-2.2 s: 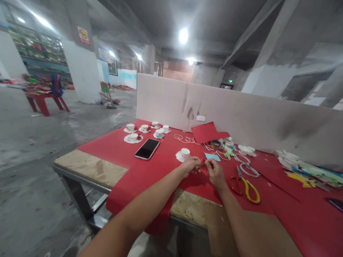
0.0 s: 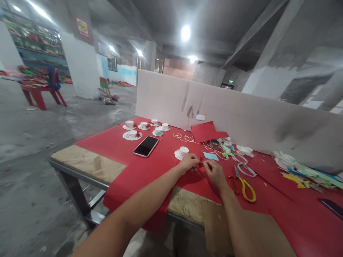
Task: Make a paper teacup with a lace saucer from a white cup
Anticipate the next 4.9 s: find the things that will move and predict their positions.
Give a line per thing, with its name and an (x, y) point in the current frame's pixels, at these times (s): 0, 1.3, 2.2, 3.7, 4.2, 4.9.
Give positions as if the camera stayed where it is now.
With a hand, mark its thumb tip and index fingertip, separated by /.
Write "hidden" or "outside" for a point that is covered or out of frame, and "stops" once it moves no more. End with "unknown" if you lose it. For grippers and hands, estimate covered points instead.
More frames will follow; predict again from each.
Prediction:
left hand: (200, 162)/(199, 163) (202, 161)/(201, 163) (202, 160)/(202, 162) (203, 163)/(204, 155) (202, 164)/(200, 160) (200, 163)/(198, 159)
right hand: (205, 164)/(202, 167) (205, 164)/(204, 163) (206, 163)/(203, 162) (208, 162)/(207, 161) (206, 163)/(203, 163) (204, 162)/(203, 160)

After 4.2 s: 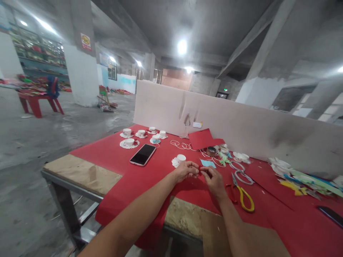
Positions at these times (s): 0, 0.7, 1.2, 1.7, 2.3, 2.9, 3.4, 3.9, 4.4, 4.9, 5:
left hand: (199, 172)/(197, 168) (197, 171)/(195, 168) (197, 170)/(194, 167) (197, 170)/(195, 168) (198, 169)/(198, 169) (198, 170)/(199, 170) (201, 170)/(200, 173) (201, 170)/(200, 175) (199, 170)/(199, 177) (198, 172)/(199, 174) (198, 171)/(199, 174)

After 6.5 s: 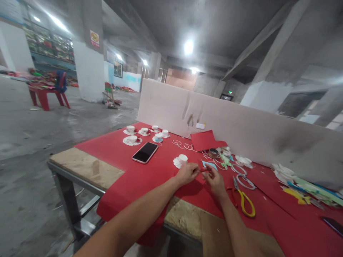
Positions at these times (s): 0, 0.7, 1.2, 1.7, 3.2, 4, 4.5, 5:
left hand: (198, 172)/(197, 175) (199, 170)/(200, 170) stops
right hand: (204, 173)/(204, 166) (208, 169)/(205, 169) (204, 172)/(204, 170) (207, 170)/(206, 167) (205, 174)/(204, 170) (204, 175)/(204, 175) (205, 174)/(204, 171) (204, 174)/(204, 170)

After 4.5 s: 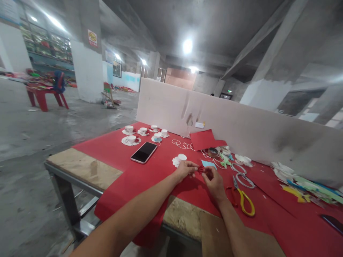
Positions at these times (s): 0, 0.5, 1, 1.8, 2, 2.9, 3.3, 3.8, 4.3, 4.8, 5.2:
left hand: (199, 169)/(199, 168) (199, 169)/(199, 167) (200, 170)/(200, 169) (154, 144)/(153, 141) (151, 152)/(146, 145) (141, 142)/(137, 144) (140, 155)/(138, 148) (140, 140)/(133, 145) (143, 149)/(137, 148) (142, 149)/(137, 148) (143, 154)/(138, 148)

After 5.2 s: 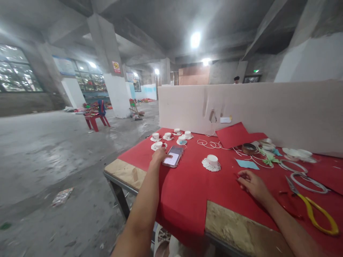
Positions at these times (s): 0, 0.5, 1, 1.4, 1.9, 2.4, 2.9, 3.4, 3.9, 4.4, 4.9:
small red paper strip: (236, 176) (236, 175) (236, 175) (236, 175) (239, 173) (239, 175) (237, 172) (235, 171) stops
left hand: (172, 157)/(166, 152) (175, 158)/(168, 151) (172, 158)/(167, 152) (169, 145)/(165, 144) (240, 172)/(239, 166) (239, 175)/(238, 176) (237, 174)/(236, 174) (233, 171)/(234, 169) (232, 172)/(235, 169) (232, 169)/(233, 168) (231, 169)/(232, 167)

